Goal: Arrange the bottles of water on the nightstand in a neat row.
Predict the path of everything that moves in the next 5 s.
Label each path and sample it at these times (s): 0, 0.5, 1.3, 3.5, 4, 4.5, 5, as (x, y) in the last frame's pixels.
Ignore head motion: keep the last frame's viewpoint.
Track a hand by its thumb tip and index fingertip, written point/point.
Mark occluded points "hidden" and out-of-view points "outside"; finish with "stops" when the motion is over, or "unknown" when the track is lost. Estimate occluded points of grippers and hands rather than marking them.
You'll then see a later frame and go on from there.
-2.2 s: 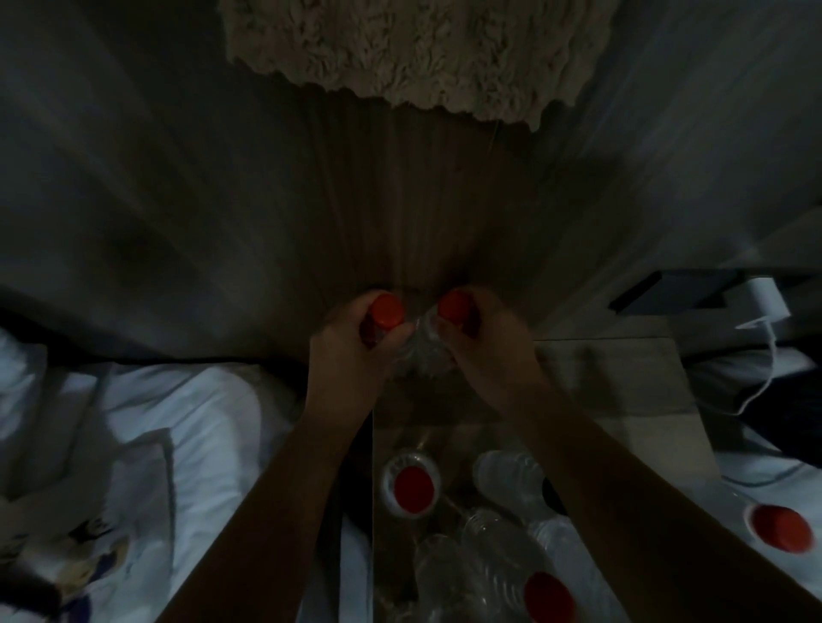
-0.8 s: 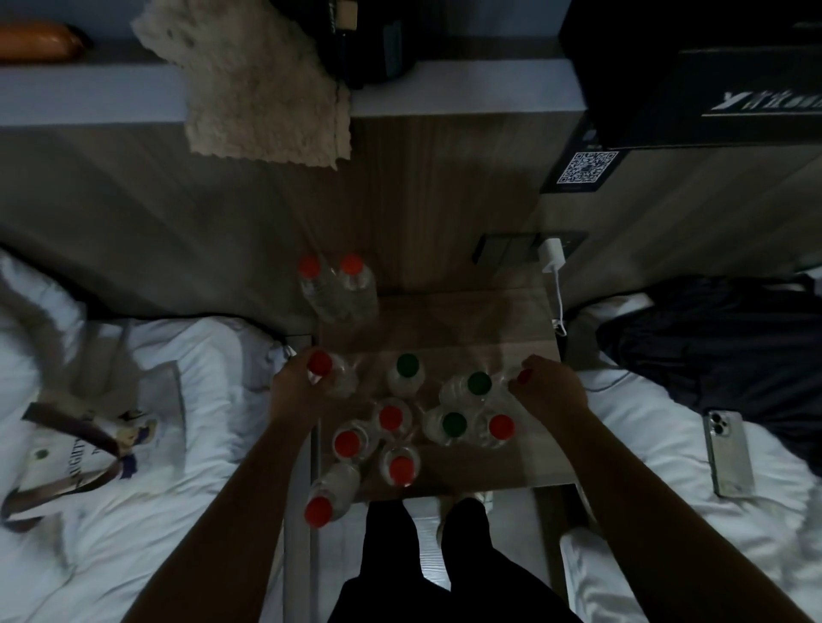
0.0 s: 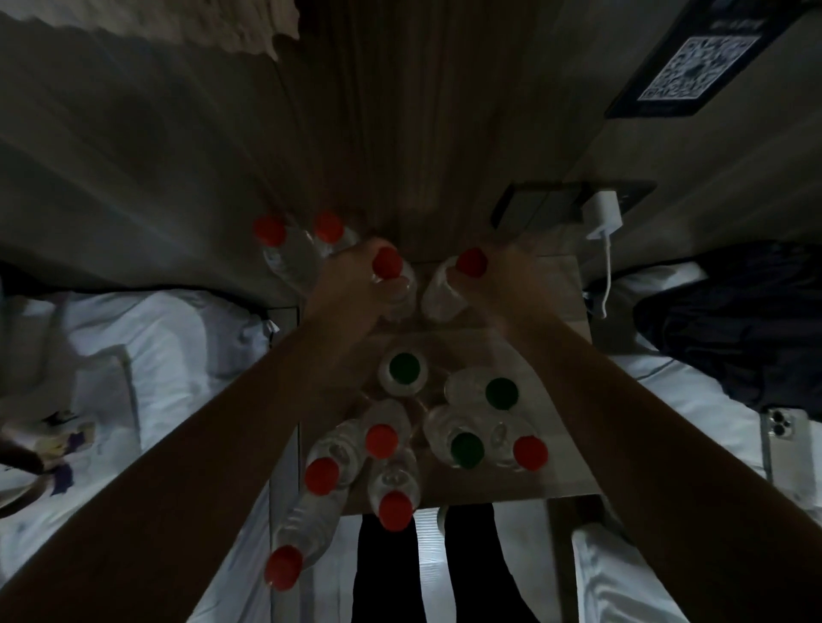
clear water bottle with red cap: (394, 288) (393, 281) (388, 251) stops
clear water bottle with red cap: (448, 289) (438, 286) (435, 256) stops
clear water bottle with green cap: (403, 372) (403, 372) (403, 372) (403, 372) (411, 372) (363, 359) (298, 323)
clear water bottle with green cap: (475, 390) (475, 390) (475, 390) (475, 390) (476, 389) (440, 372) (356, 323)
left hand: (408, 278)/(395, 254) (404, 278)/(380, 254) (409, 279)/(410, 285) (391, 423)/(383, 378) (410, 385)/(413, 363) (367, 354)/(356, 315) (290, 311)/(279, 304)
right hand: (451, 269)/(462, 282) (433, 277)/(449, 251) (406, 295)/(420, 287) (494, 409)/(490, 390) (499, 396)/(493, 366) (434, 369)/(442, 358) (344, 314)/(352, 313)

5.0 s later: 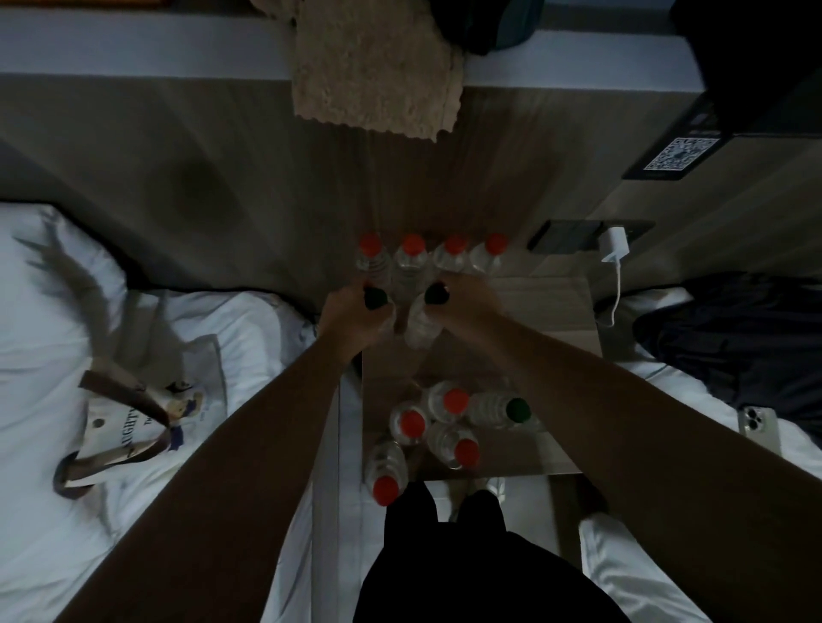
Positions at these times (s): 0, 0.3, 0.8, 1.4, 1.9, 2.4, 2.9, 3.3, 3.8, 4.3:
clear water bottle with green cap: (425, 319) (415, 307) stops
clear water bottle with green cap: (495, 410) (495, 410) (495, 410) (495, 410) (495, 410) (495, 409) (480, 349) (456, 310) (450, 303) (448, 299)
clear water bottle with red cap: (446, 401) (446, 401) (446, 401) (446, 401) (446, 401) (450, 405) (435, 378) (433, 362) (446, 357) (490, 315)
left hand: (390, 304)/(378, 299) (386, 295)/(372, 284) (388, 287)/(375, 278) (389, 334)/(373, 339) (472, 407)/(458, 391) (485, 413)/(460, 391) (459, 386)/(446, 366) (458, 367)/(447, 348) (468, 361)/(460, 340) (520, 307)/(505, 288)
right hand: (431, 307)/(436, 307) (419, 291)/(422, 281) (415, 283)/(417, 290) (449, 325)/(447, 311) (505, 394)/(498, 375) (511, 425)/(510, 395) (492, 350)/(494, 335) (460, 305)/(463, 290) (456, 298)/(459, 279) (526, 322)/(530, 293)

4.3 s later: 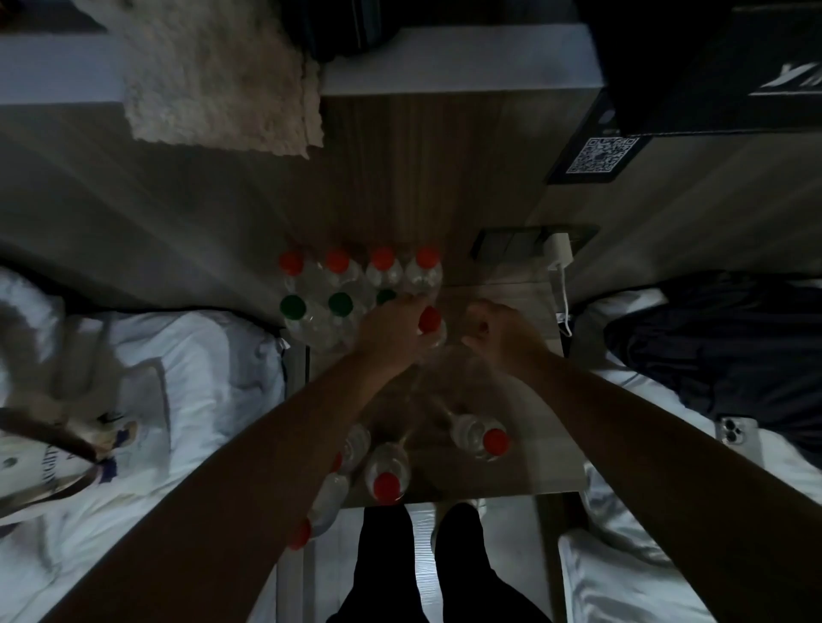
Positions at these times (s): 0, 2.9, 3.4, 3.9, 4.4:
clear water bottle with red cap: (477, 435) (477, 435) (476, 444) (476, 452) (476, 460)
right hand: (461, 339)/(469, 308) (383, 337)/(447, 329) (388, 358)/(454, 336) (437, 440)/(453, 404) (487, 451)/(485, 448)

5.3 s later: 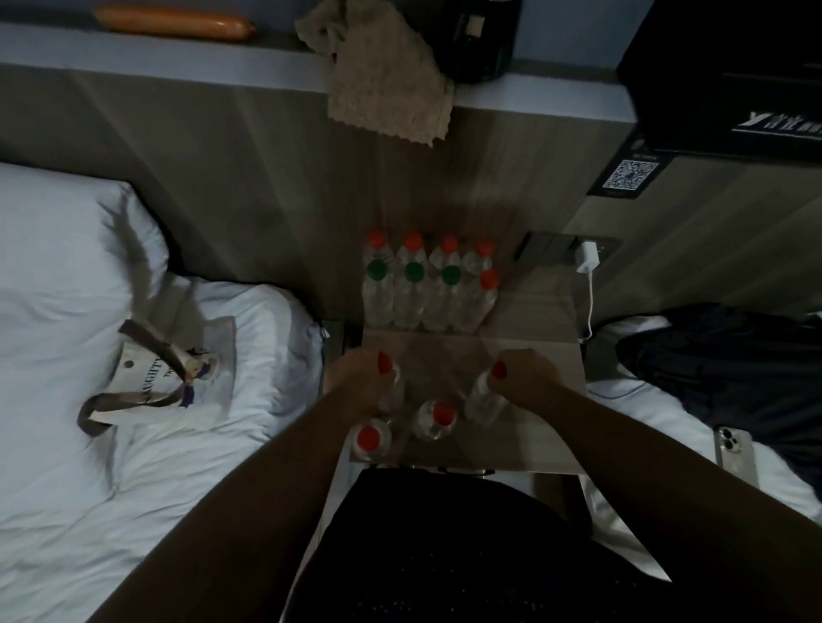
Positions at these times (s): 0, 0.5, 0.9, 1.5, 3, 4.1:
clear water bottle with red cap: (388, 384) (373, 340) (378, 325) stops
clear water bottle with red cap: (485, 396) (421, 342) (407, 328) stops
clear water bottle with red cap: (371, 439) (371, 439) (371, 439) (371, 439) (380, 435) (450, 353)
clear water bottle with red cap: (434, 419) (434, 419) (434, 419) (434, 419) (431, 420) (473, 354)
left hand: (394, 366)/(379, 354) (377, 322)/(365, 306) (382, 300)/(374, 282) (387, 317)/(368, 307) (387, 437)/(379, 421) (457, 344)/(455, 325)
right hand: (488, 381)/(497, 378) (426, 327)/(435, 324) (408, 308)/(415, 316) (403, 325)/(418, 310) (432, 422)/(440, 407) (476, 344)/(481, 347)

